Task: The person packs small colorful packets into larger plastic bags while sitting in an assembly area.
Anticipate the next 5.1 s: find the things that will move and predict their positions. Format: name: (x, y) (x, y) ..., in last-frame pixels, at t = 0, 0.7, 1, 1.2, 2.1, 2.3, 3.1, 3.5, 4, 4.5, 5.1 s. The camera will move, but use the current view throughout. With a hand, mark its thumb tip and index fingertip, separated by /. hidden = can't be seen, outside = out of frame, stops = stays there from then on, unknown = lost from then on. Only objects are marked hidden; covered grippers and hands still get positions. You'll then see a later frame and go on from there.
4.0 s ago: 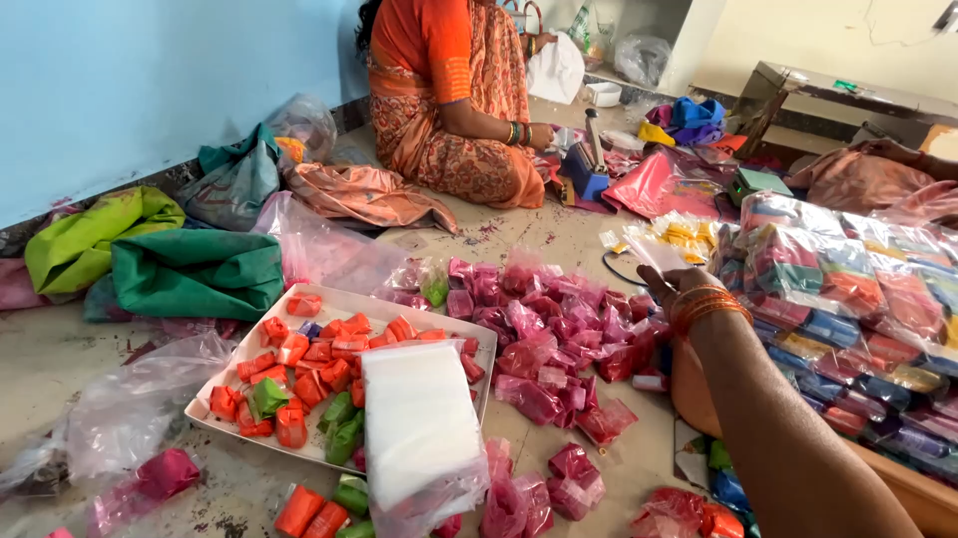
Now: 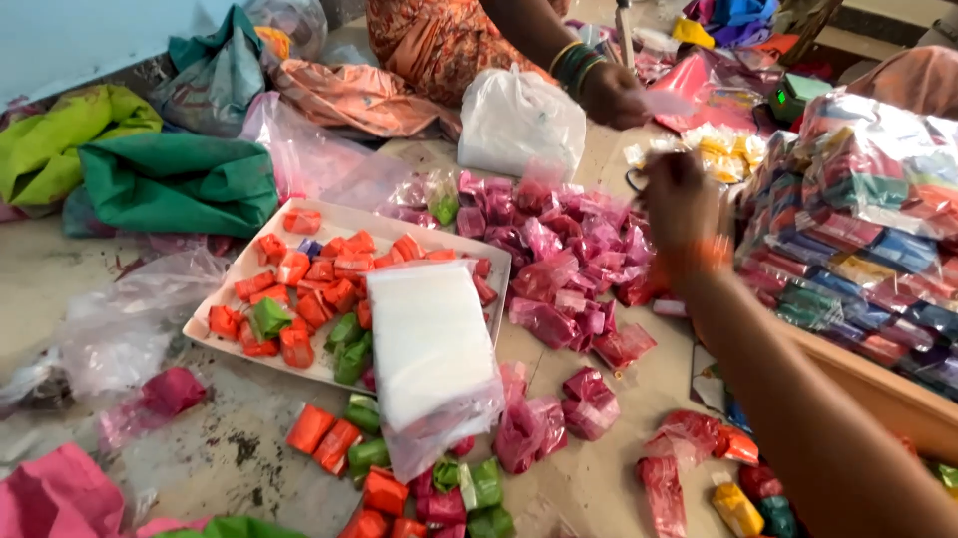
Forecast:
pink powder packet in clear plastic: hidden (530, 509) outside outside outside outside outside outside outside outside outside
right hand: (655, 170)/(649, 177) (538, 519)/(552, 499) (572, 533)/(579, 516) outside outside outside outside outside outside outside outside

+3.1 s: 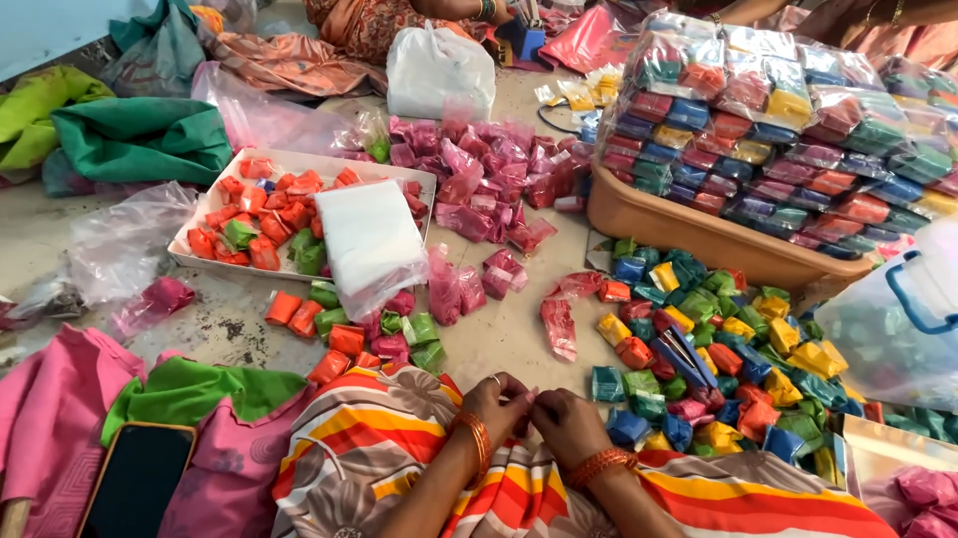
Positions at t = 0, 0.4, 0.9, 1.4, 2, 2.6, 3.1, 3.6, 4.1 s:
pink powder packet in clear plastic: (525, 411) (530, 410) (532, 399) (530, 408) (533, 412) (534, 405) (543, 400) (549, 405) (548, 415)
left hand: (532, 393)/(526, 398) (525, 390)/(525, 392) (525, 392)/(526, 388) (526, 396)/(516, 394) (523, 390)/(519, 387) (526, 391)/(522, 388) (538, 394)/(538, 383) (531, 407)/(541, 387) (540, 406)/(546, 398)
right hand: (533, 408)/(536, 408) (537, 391)/(536, 394) (541, 389)/(533, 389) (551, 391)/(550, 388) (557, 396)/(554, 384) (558, 395)/(558, 393) (564, 383)/(571, 388) (580, 380)/(570, 373) (571, 400)/(553, 386)

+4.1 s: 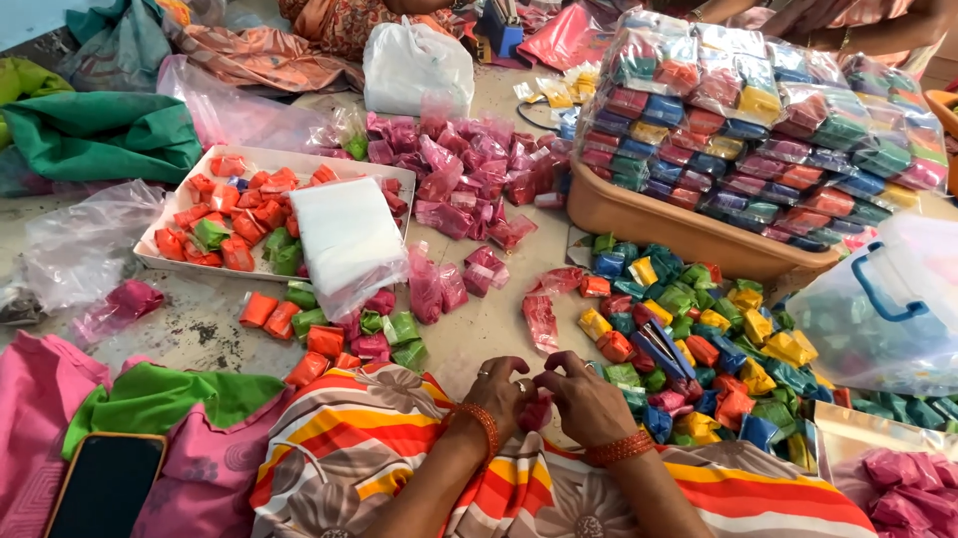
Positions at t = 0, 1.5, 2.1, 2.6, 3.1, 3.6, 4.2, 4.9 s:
pink powder packet in clear plastic: (534, 411) (542, 416) (539, 388) (582, 292) (575, 316) (527, 370) (508, 356) (560, 334)
left hand: (526, 402)/(532, 394) (515, 422)/(523, 408) (509, 373)/(515, 365) (520, 420)/(495, 423) (514, 407)/(493, 412) (492, 361)/(494, 381) (459, 334)/(494, 343) (441, 349)/(456, 348)
right hand: (558, 396)/(539, 382) (563, 435)/(565, 428) (566, 388)/(553, 382) (603, 312)/(596, 297) (592, 325)/(588, 310) (546, 356)/(544, 362) (560, 375)/(547, 366) (588, 336)/(564, 318)

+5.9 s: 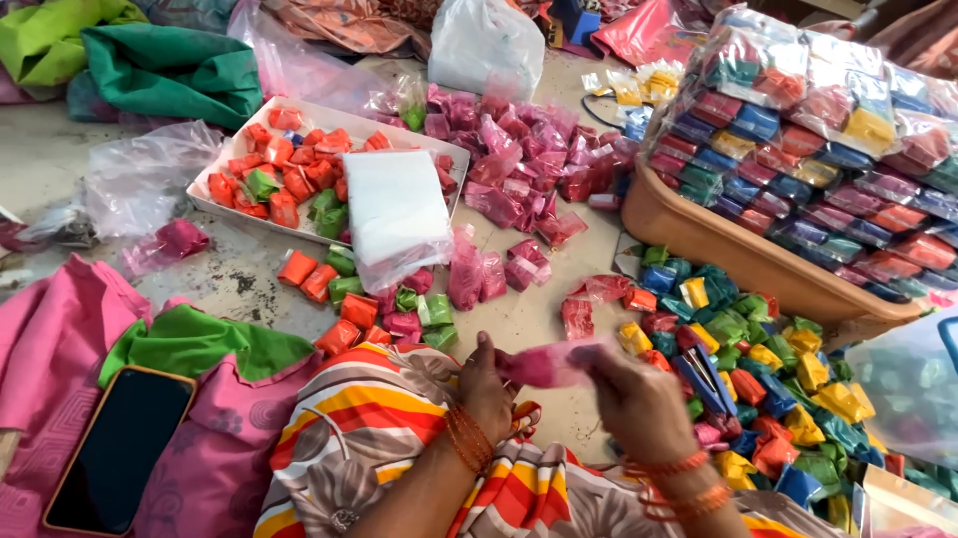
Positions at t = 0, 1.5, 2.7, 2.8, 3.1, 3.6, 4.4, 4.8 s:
pink powder packet in clear plastic: (545, 365) (542, 378) (546, 386) (543, 381) (544, 370) (522, 347) (483, 297) (483, 297)
red powder packet in clear plastic: (576, 317) (576, 317) (576, 317) (576, 317) (576, 317) (576, 320) (574, 324) (557, 419)
left hand: (477, 338)/(499, 355) (495, 333)/(528, 363) (508, 337)/(550, 364) (502, 338)/(544, 360) (497, 333)/(531, 345) (475, 358)/(516, 370) (528, 363)/(531, 369) (564, 381)/(560, 394)
right hand: (584, 372)/(573, 362) (558, 376)/(553, 362) (555, 416)/(549, 373) (559, 399)/(547, 358) (545, 359)/(547, 364) (535, 323)/(531, 324) (581, 347)/(578, 347) (566, 398)/(570, 400)

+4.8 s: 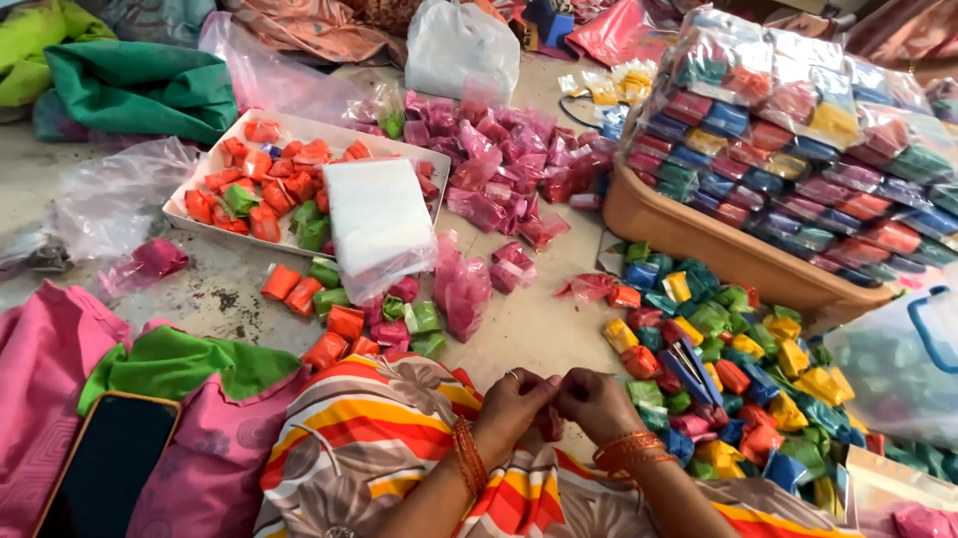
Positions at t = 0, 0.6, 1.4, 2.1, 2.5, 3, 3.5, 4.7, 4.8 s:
red powder packet in clear plastic: (548, 417) (553, 426) (549, 393) (565, 399) (556, 401) (557, 402) (555, 413) (559, 400) (561, 404)
left hand: (553, 379)/(550, 392) (552, 388)/(550, 392) (540, 381)/(535, 378) (558, 393)/(554, 388) (569, 404)/(547, 386) (543, 391)/(536, 385) (545, 394)/(535, 387) (546, 405)/(532, 393) (549, 405)/(537, 396)
right hand: (556, 396)/(561, 397) (558, 402)/(568, 402) (585, 381)/(584, 387) (588, 381)/(584, 386) (571, 387)/(568, 394) (579, 384)/(580, 382) (565, 433)/(560, 409) (581, 437)/(567, 396) (563, 443)/(550, 410)

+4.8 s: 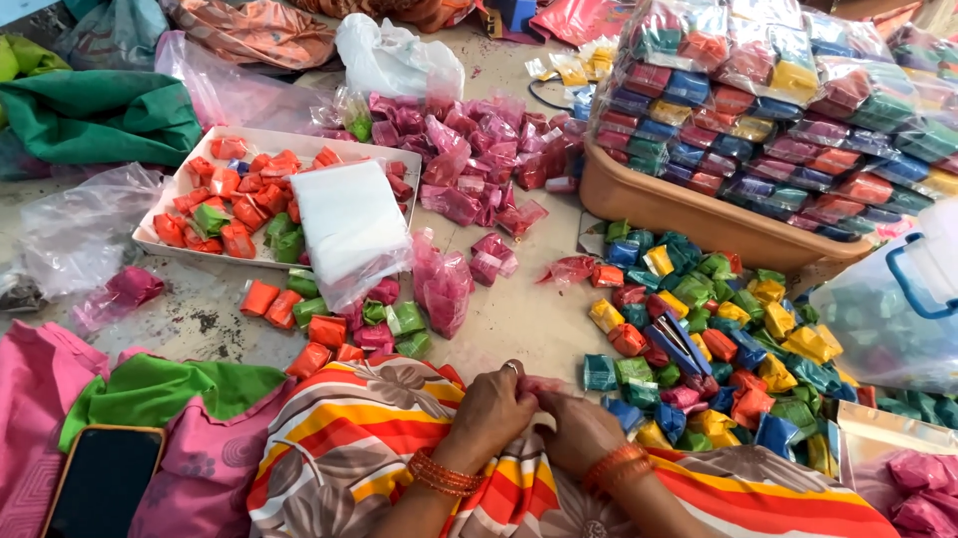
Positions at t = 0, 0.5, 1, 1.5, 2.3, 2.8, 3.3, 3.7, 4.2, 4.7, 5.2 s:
red powder packet in clear plastic: (537, 389) (547, 391) (535, 368) (599, 323) (552, 367) (512, 377) (549, 347) (521, 378) (518, 373) (521, 373) (528, 368)
left hand: (529, 391)/(517, 383) (505, 357)/(503, 356) (495, 347)/(512, 342) (485, 385)/(480, 364) (508, 412)/(499, 408) (464, 344)/(507, 364) (439, 354)/(470, 363) (475, 345)/(498, 366) (465, 337)/(502, 350) (469, 337)/(509, 348) (463, 338)/(505, 343)
right hand: (546, 427)/(531, 396) (562, 390)/(551, 370) (570, 374)/(553, 350) (616, 323)/(606, 309) (579, 365)/(570, 358) (531, 376)/(529, 386) (575, 362)/(564, 347) (533, 369)/(532, 374) (545, 373)/(535, 379) (539, 387)/(536, 380) (568, 369)/(563, 361)

